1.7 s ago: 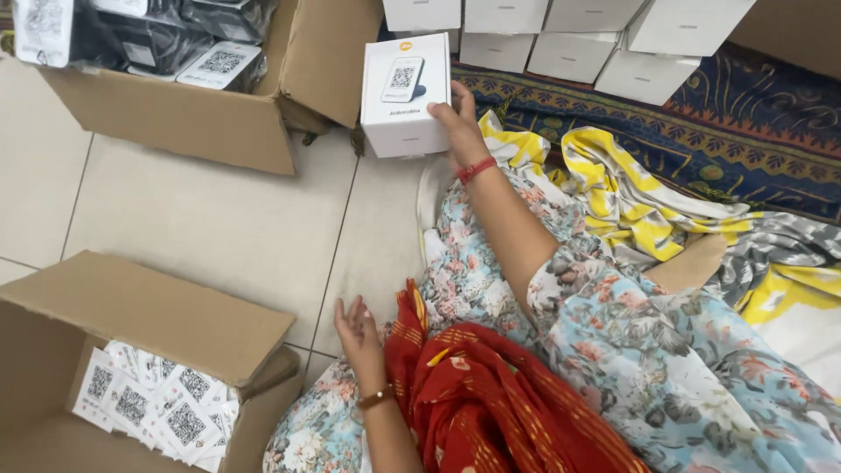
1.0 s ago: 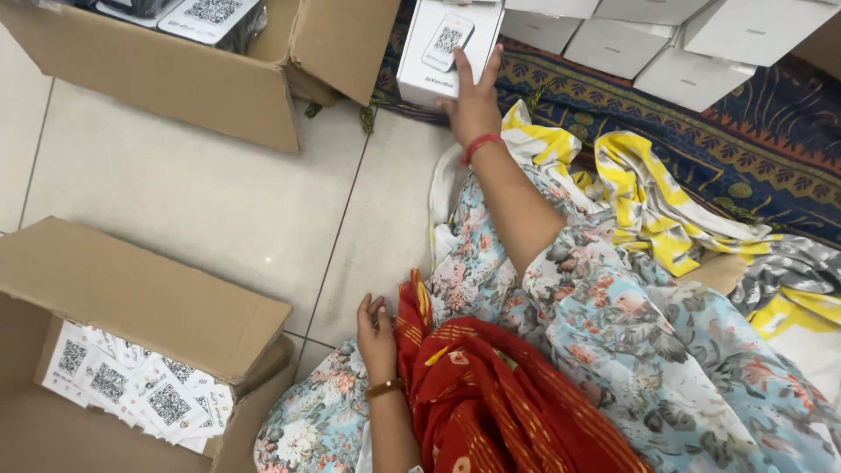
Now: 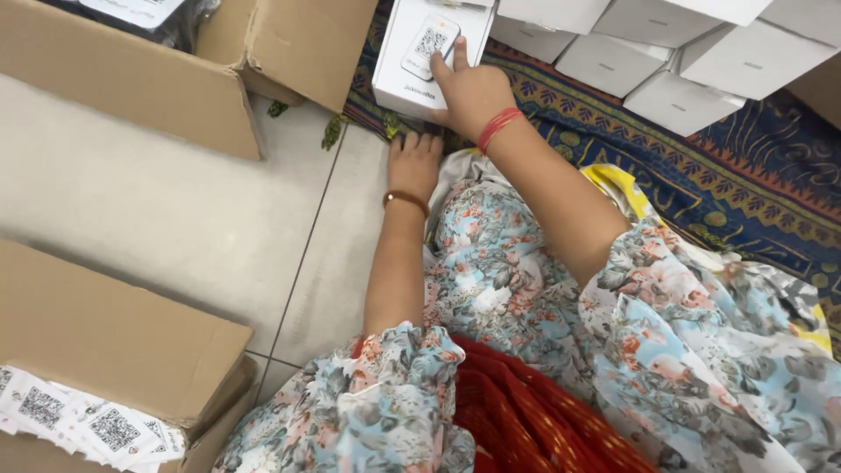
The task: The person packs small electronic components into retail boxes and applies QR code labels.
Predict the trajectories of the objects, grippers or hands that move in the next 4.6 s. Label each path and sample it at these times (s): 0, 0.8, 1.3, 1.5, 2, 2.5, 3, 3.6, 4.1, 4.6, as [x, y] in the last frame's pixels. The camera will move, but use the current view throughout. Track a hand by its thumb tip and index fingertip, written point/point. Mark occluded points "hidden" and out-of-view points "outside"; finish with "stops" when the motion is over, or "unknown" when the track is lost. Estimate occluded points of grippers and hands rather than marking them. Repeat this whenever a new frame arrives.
white retail box: [430, 55] [418, 81] hidden hidden hidden [415, 84] stops
white retail box: hidden hidden outside outside outside [276, 451] [313, 338] [305, 300] [311, 300] [314, 305]
left hand: [436, 153]/[437, 143] [442, 201]/[424, 183] outside outside outside [339, 452]/[239, 472] [320, 360]/[250, 354] [280, 329]/[282, 321] [282, 336]/[268, 323] [279, 366]/[268, 359]

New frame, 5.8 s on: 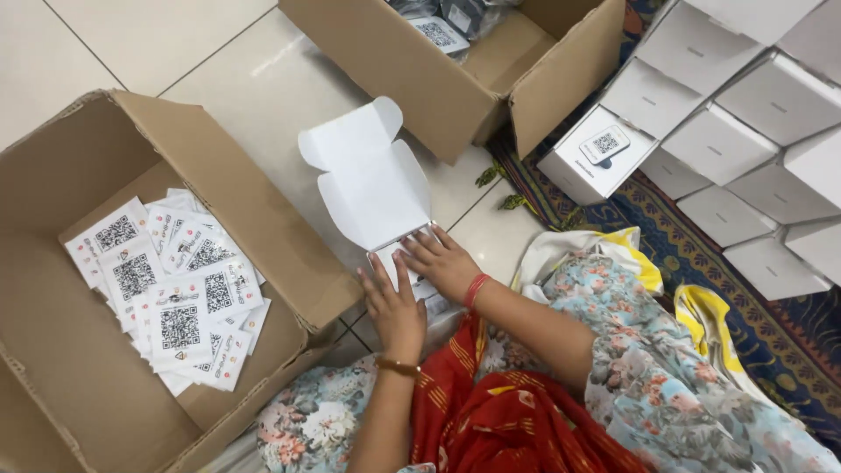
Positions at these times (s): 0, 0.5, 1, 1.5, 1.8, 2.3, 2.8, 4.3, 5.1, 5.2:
white retail box: [410, 263] [419, 280] [437, 288] [448, 296] [444, 286] [431, 286] [431, 286] [431, 286] [438, 294] [427, 296]
plastic-wrapped QR speaker device: hidden hidden outside outside [499, 142] [497, 302] [485, 340] [481, 354] [448, 308] [438, 306]
left hand: [423, 301]/[395, 254] [400, 298]/[377, 252] [427, 293]/[417, 270] [430, 313]/[425, 277] [424, 308]/[424, 268] [453, 303]/[436, 274] [453, 322]/[457, 320] [464, 327]/[449, 316] [426, 284]/[391, 278] [422, 285]/[384, 278]
right hand: [421, 265]/[399, 243] [394, 61]/[392, 19] outside outside [530, 161]/[506, 139] [521, 302]/[517, 255] [508, 301]/[500, 274] [487, 306]/[479, 292] [481, 302]/[479, 283] [470, 317]/[459, 296]

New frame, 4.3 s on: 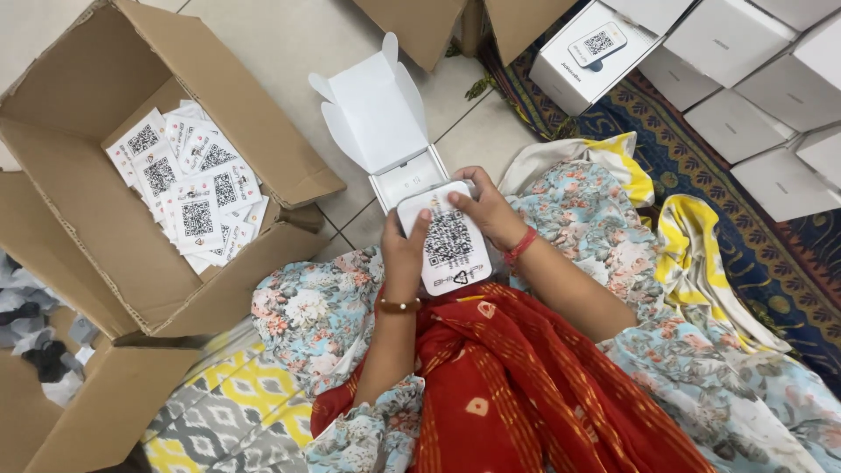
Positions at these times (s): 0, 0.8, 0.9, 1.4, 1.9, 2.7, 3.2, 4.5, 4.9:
white retail box: [411, 184] [413, 191] [401, 193] [433, 196] [424, 195] [418, 176] [430, 191] [453, 185] [455, 186]
plastic-wrapped QR speaker device: [444, 238] [418, 199] [407, 198] [423, 189] [414, 186] [416, 171] hidden hidden hidden
QR code card: [197, 218] [197, 218] [197, 218] [197, 218] [198, 219] [419, 216] [433, 196] [460, 225] [463, 227]
left hand: [428, 212]/[418, 206] [401, 182]/[367, 178] [397, 183]/[359, 176] [266, 207]/[272, 189] [231, 220]/[176, 223] [398, 219]/[407, 218] [445, 233]/[421, 202] [434, 240]/[428, 236] [415, 226]/[370, 217]
right hand: [453, 193]/[448, 182] [448, 190]/[447, 173] [438, 207]/[427, 186] [409, 215]/[398, 180] [407, 217]/[396, 181] [481, 180]/[450, 189] [453, 214]/[455, 180] [473, 174]/[474, 155] [481, 182]/[482, 172]

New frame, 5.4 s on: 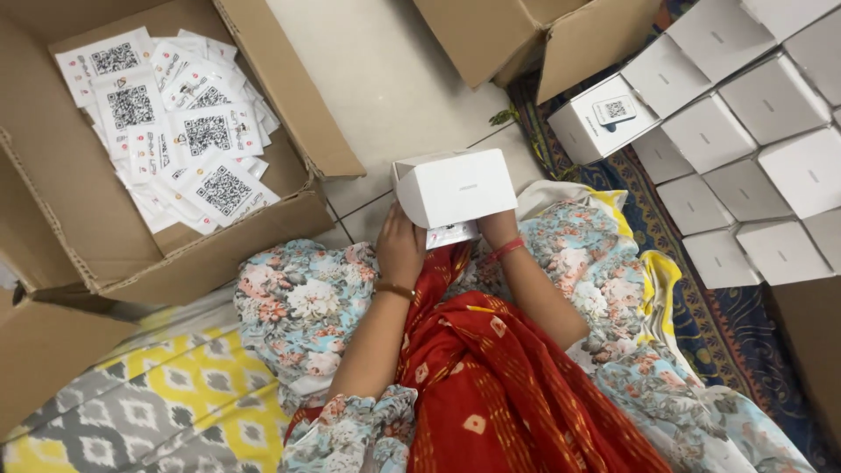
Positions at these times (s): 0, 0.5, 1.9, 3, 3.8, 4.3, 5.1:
white retail box: [453, 194] [453, 198] [442, 203] [451, 168] [483, 165] [676, 90] [667, 94]
left hand: [419, 218]/[408, 199] [414, 221]/[398, 197] [409, 219]/[383, 204] [422, 205]/[390, 167] [454, 222]/[434, 166] [406, 229]/[393, 203] [407, 227]/[399, 208]
right hand: [475, 194]/[474, 181] [469, 196]/[471, 179] [486, 204]/[489, 188] [477, 197]/[478, 168] [507, 172]/[500, 151] [615, 126]/[660, 105] [612, 142]/[653, 113]

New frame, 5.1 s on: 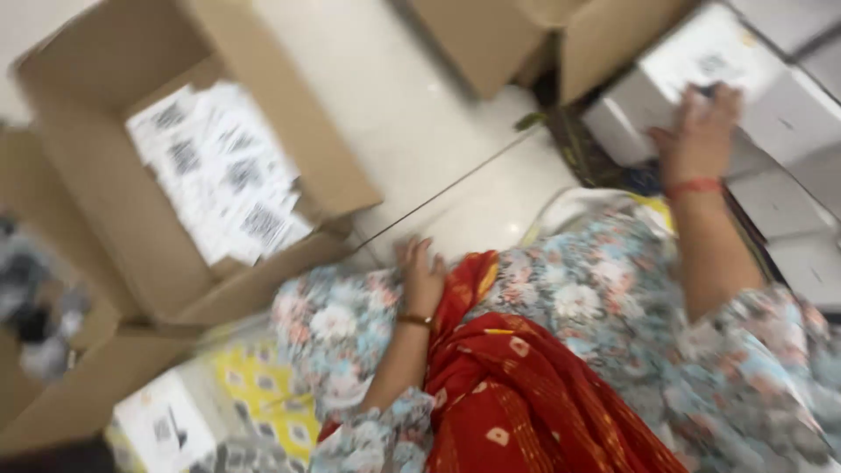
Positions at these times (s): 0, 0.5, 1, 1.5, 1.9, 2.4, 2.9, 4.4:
white retail box: [696, 76] [688, 73] [680, 70] [672, 68] stops
white retail box: [175, 418] outside outside [379, 323] [462, 257] [445, 224] [459, 230] [456, 246]
left hand: [439, 257]/[428, 240] [222, 407]/[160, 443] [218, 461]/outside [413, 373]/[337, 331] [436, 260]/[436, 243] [408, 233]/[409, 223] [412, 242]/[427, 236] [424, 192]/[416, 169]

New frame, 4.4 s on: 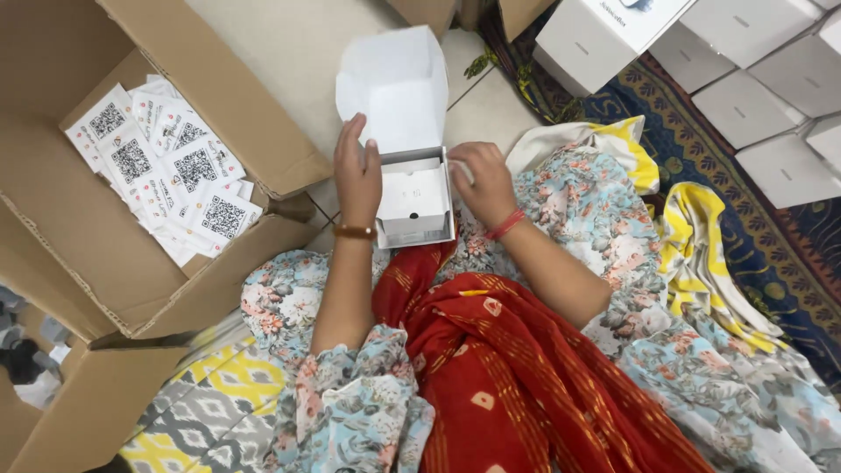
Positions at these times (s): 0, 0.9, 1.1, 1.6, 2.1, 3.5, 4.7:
white retail box: [413, 194] [397, 182] [398, 182] [417, 189] [422, 189] [411, 180] [395, 171]
plastic-wrapped QR speaker device: outside outside outside outside outside outside [421, 245]
left hand: [375, 140]/[364, 115] [396, 203]/[362, 148] [391, 195]/[365, 144] [393, 204]/[386, 155] [396, 203]/[391, 158] [407, 181]/[383, 146] [377, 229]/[384, 221]
right hand: [453, 168]/[451, 154] [402, 195]/[384, 179] [389, 99]/[376, 80] outside outside outside [436, 221]/[431, 214]

